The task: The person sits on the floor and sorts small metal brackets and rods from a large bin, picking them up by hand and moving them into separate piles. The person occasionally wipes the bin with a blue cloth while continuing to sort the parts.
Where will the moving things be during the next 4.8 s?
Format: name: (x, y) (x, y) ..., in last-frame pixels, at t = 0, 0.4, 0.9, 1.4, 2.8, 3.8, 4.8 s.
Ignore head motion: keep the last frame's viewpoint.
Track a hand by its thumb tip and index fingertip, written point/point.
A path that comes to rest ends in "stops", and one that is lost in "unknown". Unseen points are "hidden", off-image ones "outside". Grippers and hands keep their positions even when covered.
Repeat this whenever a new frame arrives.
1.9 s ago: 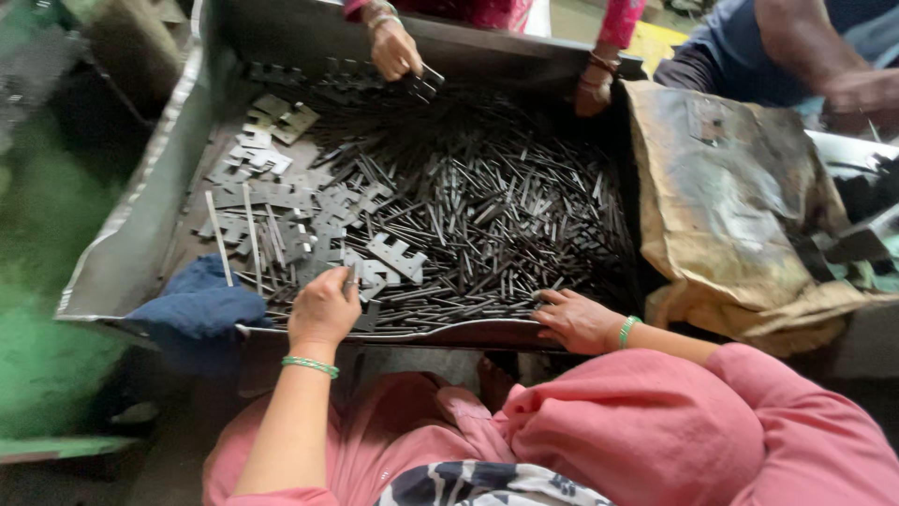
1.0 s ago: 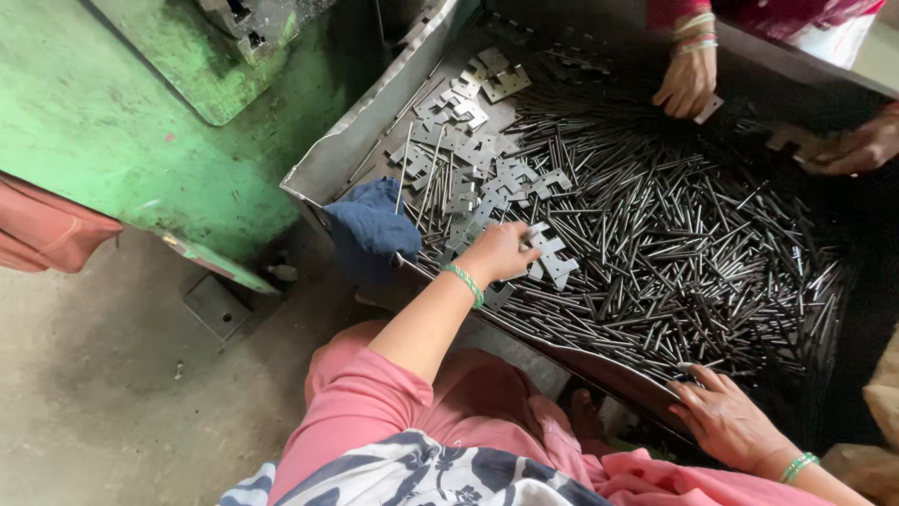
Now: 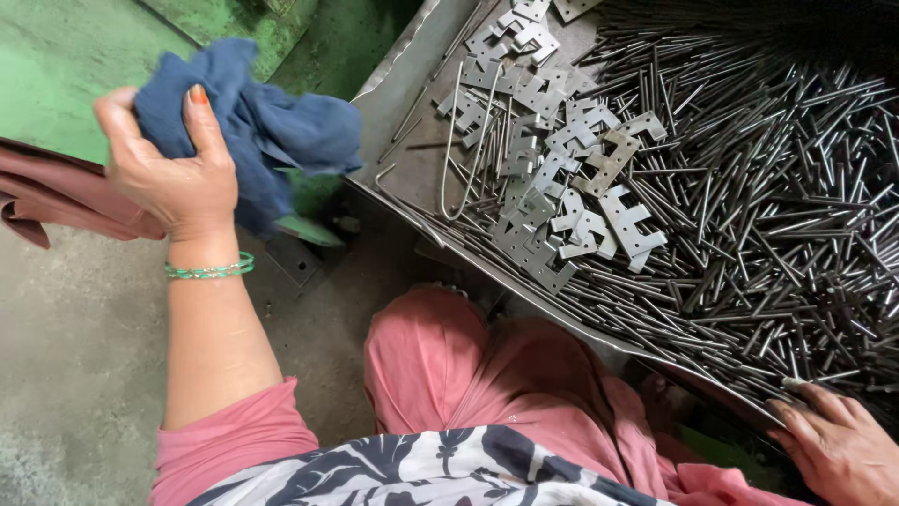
blue cloth: (239, 126) (333, 133) (339, 141) (339, 141) (374, 142) (377, 144) (384, 149)
U-shaped flat metal tongs: hidden hidden hidden hidden (682, 188) (589, 153) (527, 126)
left hand: (196, 110)/(160, 101) (394, 179)/(379, 153) (417, 193)/(385, 150) (422, 238)/(426, 235) (400, 135)/(327, 70) (368, 149)/(339, 114) (375, 158)/(349, 121)
right hand: (776, 436)/(774, 399) (768, 441)/(765, 404) (761, 442)/(753, 401) (749, 433)/(748, 394) (671, 221)/(670, 160) (575, 158)/(594, 131) (537, 142)/(530, 90)

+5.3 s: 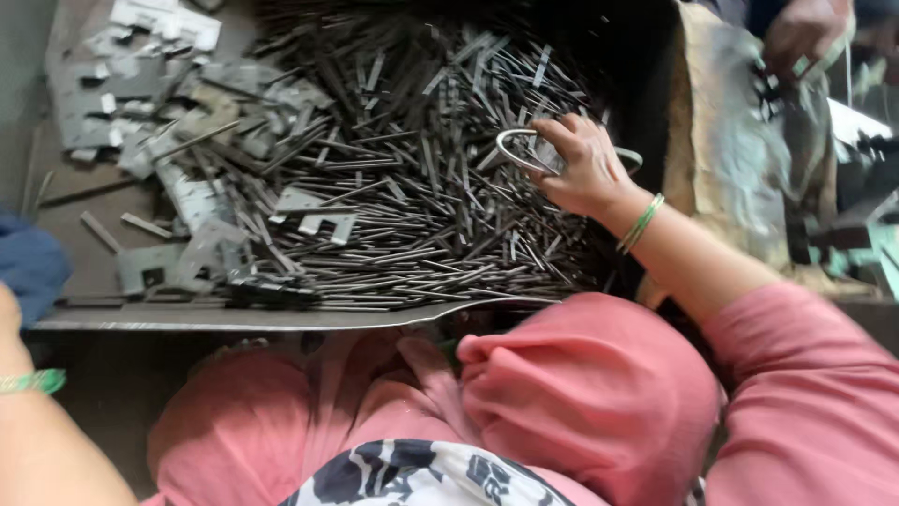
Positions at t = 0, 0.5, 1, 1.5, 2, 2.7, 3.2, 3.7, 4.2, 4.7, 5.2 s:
U-shaped flat metal tongs: (559, 153) (567, 220) (569, 225) (555, 184) (509, 219) (422, 231) (560, 179) (582, 208) (518, 190) (453, 213) (452, 212)
right hand: (533, 172)/(533, 130) (553, 222)/(573, 214) (561, 236)/(582, 214) (539, 197)/(556, 187) (481, 231)/(495, 203) (399, 276)/(393, 234) (519, 202)/(539, 173) (566, 226)/(582, 220) (497, 205)/(517, 187) (431, 243)/(437, 202) (417, 254)/(413, 208)

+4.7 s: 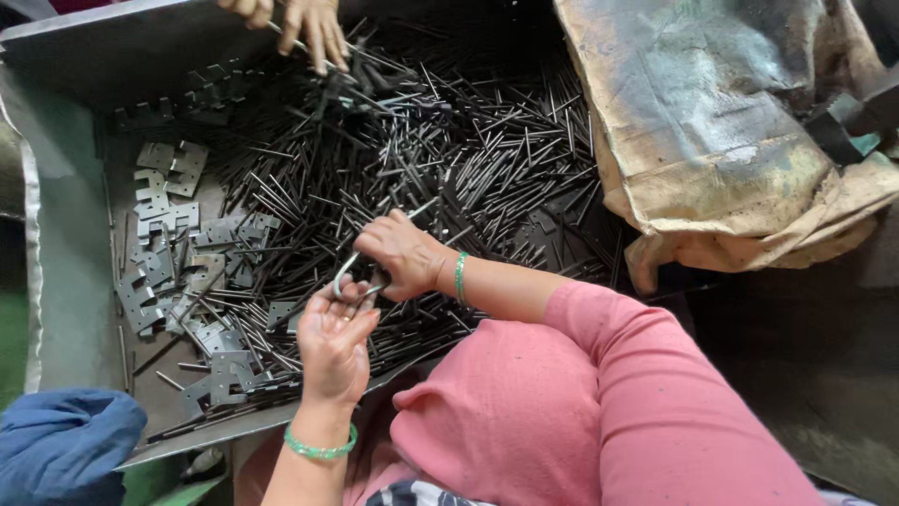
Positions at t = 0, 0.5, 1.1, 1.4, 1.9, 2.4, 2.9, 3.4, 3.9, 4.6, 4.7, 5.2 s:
U-shaped flat metal tongs: (377, 256) (348, 270) (570, 171) (489, 207) (398, 241) (385, 187) (475, 70) (465, 98) (383, 197) (236, 385) (223, 432) (168, 344)
left hand: (368, 311)/(346, 281) (311, 347)/(294, 310) (212, 355)/(169, 342) (199, 346)/(185, 345) (201, 342)/(191, 339) (221, 349)/(205, 344) (208, 361)/(200, 365) (223, 363)/(216, 363) (225, 358)/(217, 357) (187, 372)/(193, 353) (178, 391)/(227, 334) (136, 384)/(73, 343)
right hand: (378, 284)/(360, 251) (344, 311)/(313, 281) (551, 187)/(555, 181) (482, 222)/(490, 213) (398, 258)/(393, 234) (393, 219)/(375, 198) (492, 74)/(479, 53) (461, 97)/(469, 95) (370, 191)/(376, 175) (276, 428)/(218, 450) (271, 464)/(216, 492) (303, 378)/(204, 299)

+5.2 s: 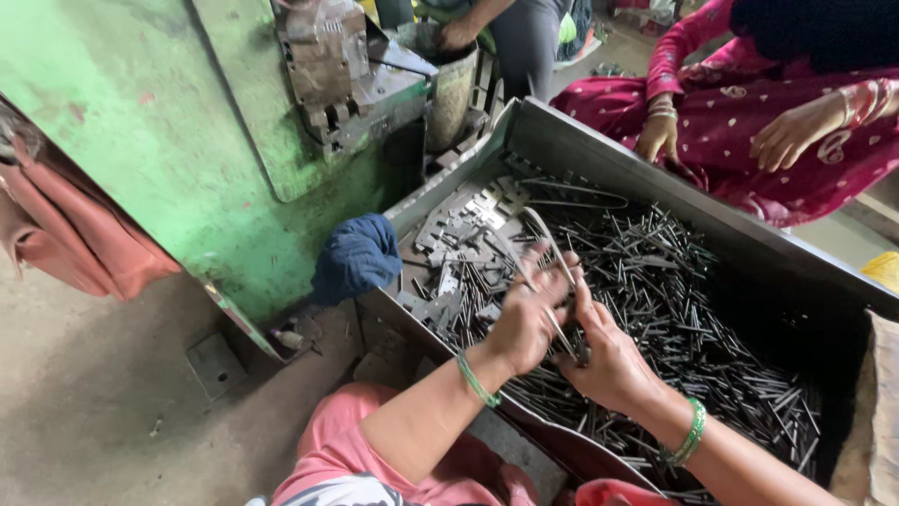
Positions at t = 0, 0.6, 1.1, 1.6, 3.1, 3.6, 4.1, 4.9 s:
blue cloth: (355, 257) (372, 244) (364, 258) (362, 255) (368, 228) (380, 231) stops
U-shaped flat metal tongs: (559, 281) (638, 259) (523, 291) (461, 238) (467, 306) (628, 378) (591, 304) (507, 297)
left hand: (556, 281)/(540, 242) (382, 259)/(347, 224) (366, 269)/(345, 240) (366, 272)/(348, 243) (364, 259)/(352, 229) (358, 257)/(348, 229) (347, 262)/(338, 234) (373, 263)/(353, 233)
right hand: (564, 366)/(582, 283) (629, 331)/(643, 289) (535, 328)/(547, 273) (475, 262)/(475, 227) (499, 328)/(489, 291) (693, 424)/(660, 367) (602, 346)/(605, 287) (529, 358)/(529, 297)

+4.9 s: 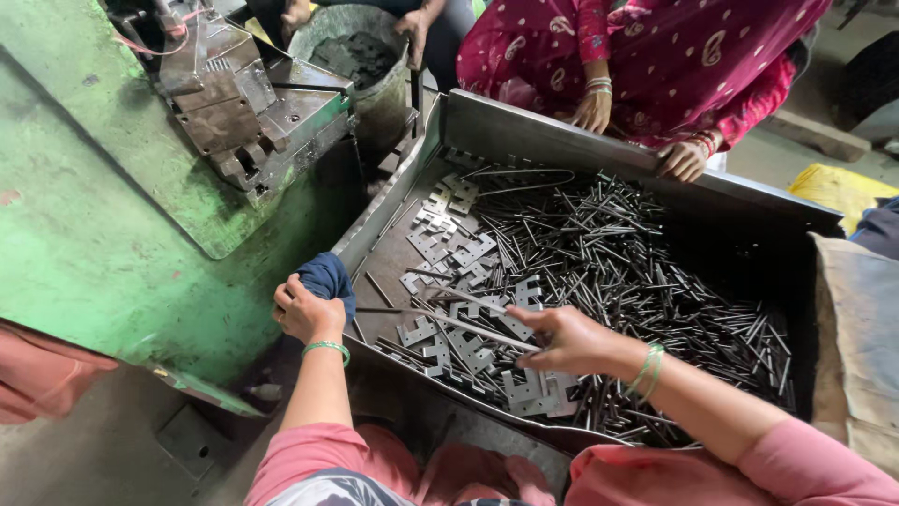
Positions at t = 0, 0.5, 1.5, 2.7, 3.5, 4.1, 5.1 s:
blue cloth: (324, 287) (319, 292) (396, 273) stops
U-shaped flat metal tongs: (478, 309) (460, 351) hidden hidden hidden hidden hidden
notched metal hinge plate: hidden hidden hidden hidden (634, 310) (657, 365) (653, 364)
notched metal hinge plate: hidden hidden hidden hidden (531, 351) (535, 346) (551, 360)
right hand: (516, 367)/(499, 303) (491, 421)/(477, 371) outside/(692, 447) (797, 486)/(745, 399) (643, 349)/(643, 320) (664, 376)/(665, 359) (667, 393)/(646, 358)

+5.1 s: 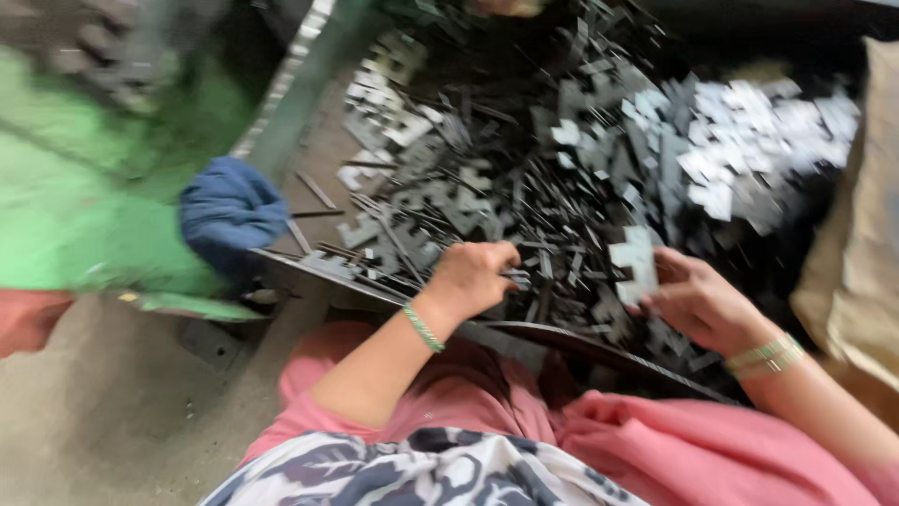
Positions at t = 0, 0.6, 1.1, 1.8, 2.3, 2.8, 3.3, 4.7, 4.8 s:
notched metal hinge plate: (635, 267) (646, 263) (661, 261) (651, 263) (644, 265) (652, 250) (609, 238) (627, 281) (632, 282)
notched metal hinge plate: (513, 274) (500, 273) (489, 229) (487, 182) (502, 217) (470, 212) (583, 213) (515, 182) (553, 217)
left hand: (513, 280)/(510, 262) (508, 278)/(507, 254) (493, 234)/(493, 223) (475, 212)/(501, 136) (521, 233)/(514, 232) (491, 202)/(494, 200) (580, 214)/(607, 235) (527, 190)/(533, 185) (555, 221)/(545, 215)
right hand: (647, 301)/(629, 260) (653, 268)/(642, 255) (661, 272)/(655, 250) (655, 275)/(647, 248) (649, 278)/(640, 250) (658, 261)/(649, 235) (621, 256)/(613, 211) (641, 305)/(625, 279) (634, 299)/(623, 279)

